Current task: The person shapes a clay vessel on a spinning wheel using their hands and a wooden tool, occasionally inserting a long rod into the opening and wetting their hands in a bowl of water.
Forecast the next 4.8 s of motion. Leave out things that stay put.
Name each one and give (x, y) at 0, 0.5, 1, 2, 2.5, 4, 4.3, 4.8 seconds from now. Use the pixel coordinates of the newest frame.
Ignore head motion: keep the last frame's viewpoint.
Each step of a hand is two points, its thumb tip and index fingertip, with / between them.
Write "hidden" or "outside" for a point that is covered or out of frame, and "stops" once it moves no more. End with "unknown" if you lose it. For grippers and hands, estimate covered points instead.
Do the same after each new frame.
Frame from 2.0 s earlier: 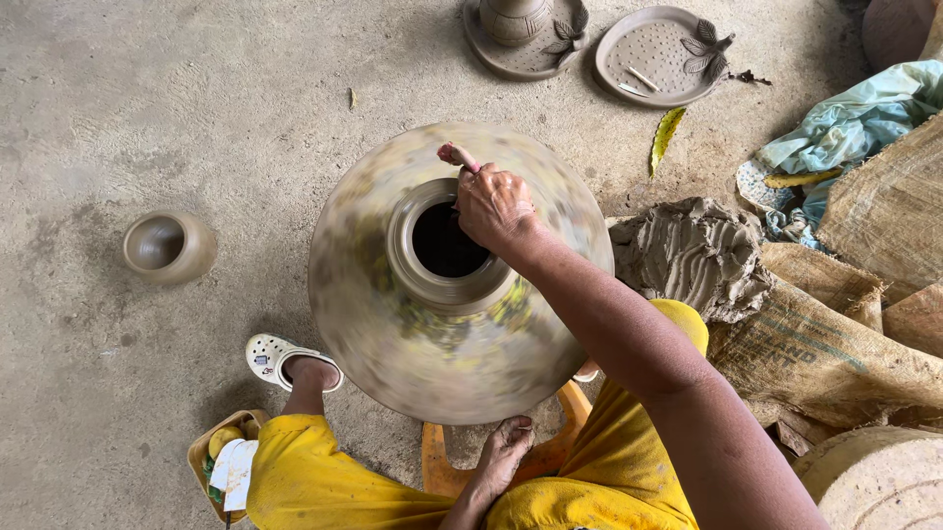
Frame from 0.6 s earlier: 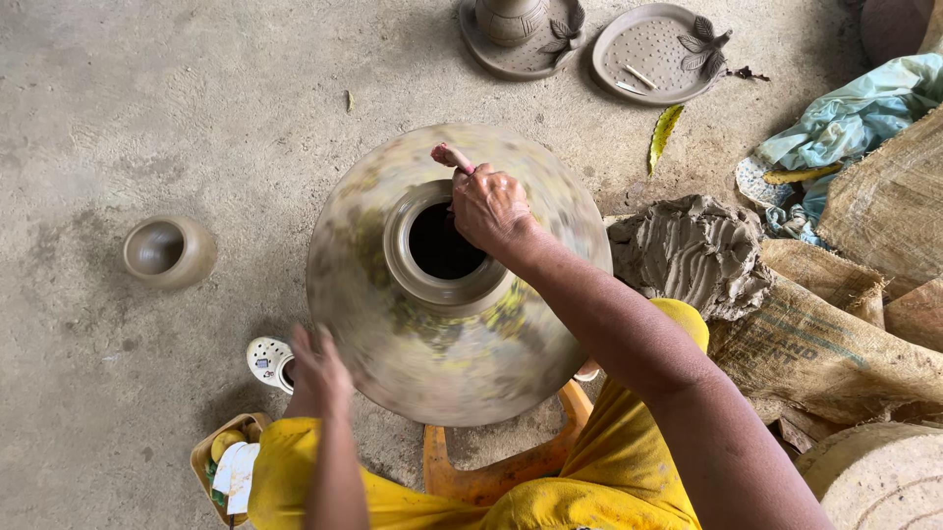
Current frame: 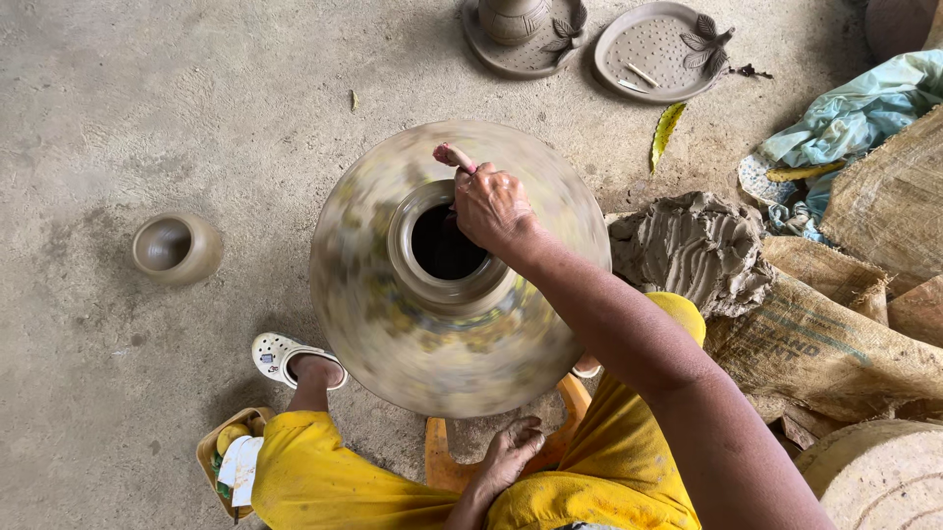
left hand: (542, 439)/(540, 423) (536, 443)/(533, 424) (537, 443)/(530, 423) (480, 411)/(463, 413) (549, 455)/(540, 432) (539, 440)/(536, 427) (542, 440)/(538, 426) (475, 397)/(475, 392)
right hand: (468, 191)/(476, 182) (470, 191)/(479, 179) (467, 196)/(476, 175) (459, 195)/(468, 161) (471, 189)/(480, 182) (464, 190)/(474, 169) stops

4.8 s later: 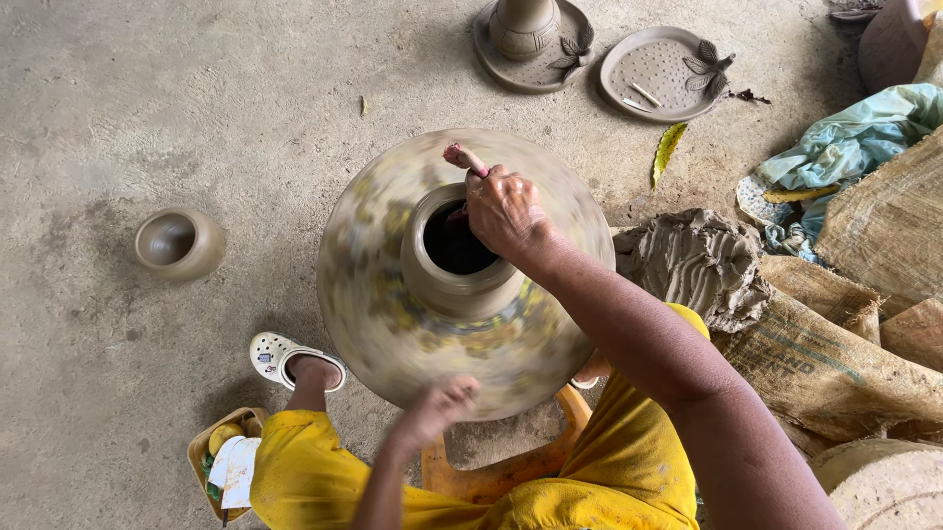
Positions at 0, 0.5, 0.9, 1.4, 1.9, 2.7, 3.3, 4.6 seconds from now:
left hand: (472, 401)/(472, 397) (406, 384)/(425, 394) (536, 438)/(534, 427) (530, 441)/(529, 434) (532, 439)/(529, 429) (326, 292)/(292, 286) (556, 451)/(551, 430) (536, 450)/(532, 435)

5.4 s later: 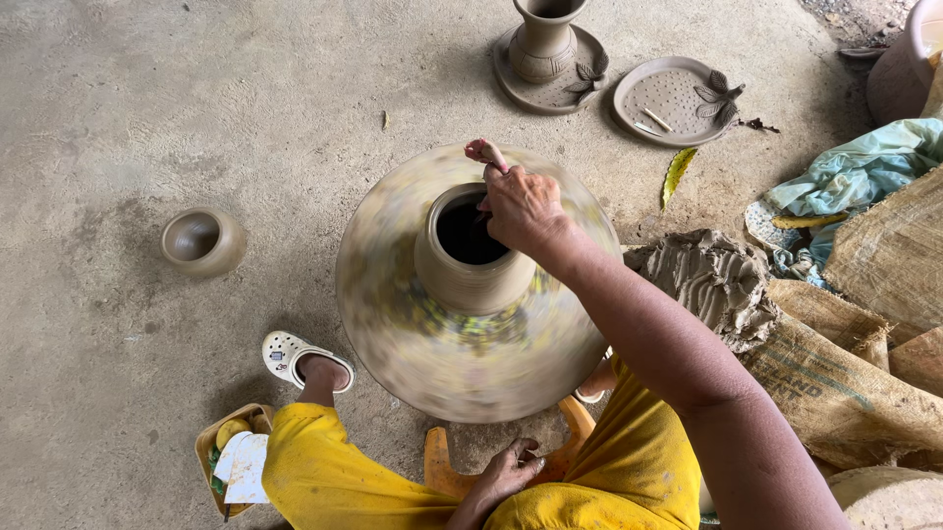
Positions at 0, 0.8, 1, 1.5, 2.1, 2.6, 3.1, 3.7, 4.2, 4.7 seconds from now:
muddy pink cloth: (494, 172) (492, 177) (491, 174) (492, 177) (494, 175) (488, 200) (598, 347) (687, 466) (702, 456) (702, 456)
flat rectangular scraper: hidden hidden hidden hidden hidden hidden (683, 436) (683, 436) (669, 433) (657, 430)
left hand: (545, 463)/(538, 446) (540, 462)/(532, 445) (538, 460)/(530, 443) (538, 458)/(530, 441) (536, 459)/(530, 442) (535, 458)/(528, 438) (501, 467)/(496, 446) (494, 473)/(490, 448) stops
right hand: (486, 206)/(501, 179) (487, 203)/(492, 167) (489, 199)/(492, 159) (484, 209)/(488, 174) (491, 209)/(494, 168) (490, 200)/(512, 179) unknown

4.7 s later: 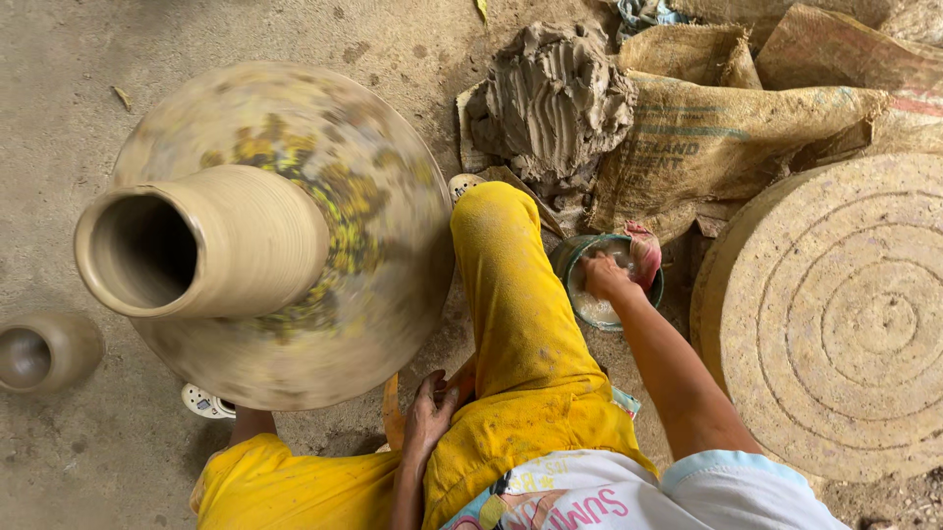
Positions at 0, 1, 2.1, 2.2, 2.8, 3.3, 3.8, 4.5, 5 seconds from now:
round potter's wheel: (283, 237) (279, 252) (285, 265) (285, 265) (285, 265) (292, 261) (272, 265) (303, 253) (303, 253)
tall wet clay vessel: (203, 243) (203, 243) (222, 247) (217, 248) (218, 251) (197, 255) (218, 244) (230, 253) (216, 260)
flat rectangular scraper: (592, 265) (742, 32) (319, 181) (319, 186) (317, 194) (318, 209) (321, 203) (313, 209) (306, 210)
left hand: (454, 391)/(441, 372) (193, 380)/(162, 378) (457, 370)/(455, 357) (460, 371)/(459, 358) (458, 371)/(454, 356) (206, 356)/(160, 359) (339, 342)/(317, 312) (199, 159)/(235, 176) (204, 165)/(235, 178)
right hand: (588, 286)/(586, 255) (764, 23)/(780, 6) (328, 178)/(306, 172) (326, 180)/(304, 176) (326, 191)/(303, 181) (319, 202)/(288, 188) (321, 201)/(305, 194) (310, 207)/(276, 192) (300, 206)/(264, 193)

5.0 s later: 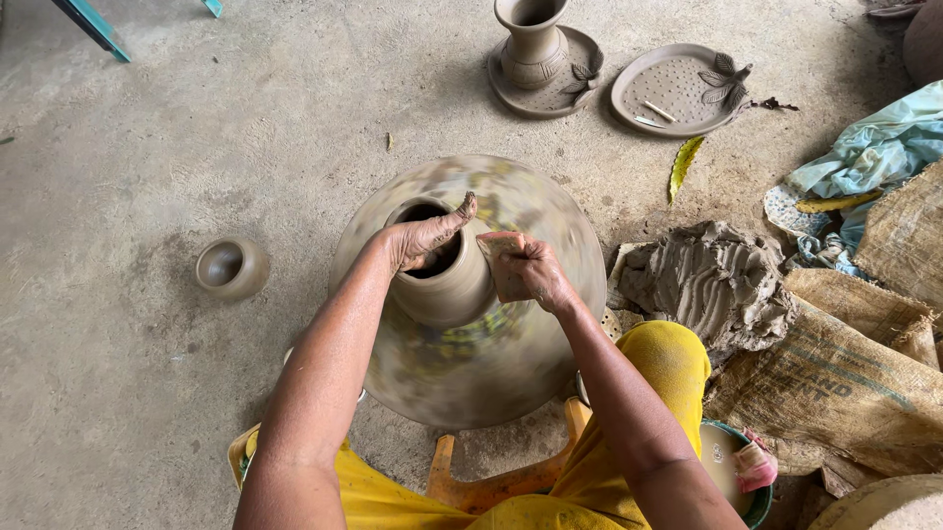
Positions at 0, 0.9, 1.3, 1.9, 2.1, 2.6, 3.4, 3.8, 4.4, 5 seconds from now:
flat rectangular scraper: (504, 265) (502, 264) (503, 264) (502, 261) (501, 260) (501, 257) (500, 254) stops
left hand: (464, 207)/(457, 220) (469, 204)/(466, 213) (470, 211)/(465, 221) (471, 207)/(469, 222) (467, 211)/(468, 216) (471, 215)/(474, 226) (469, 215)/(468, 225) (466, 215)/(465, 228) (461, 214)/(462, 228) (473, 207)/(481, 227)

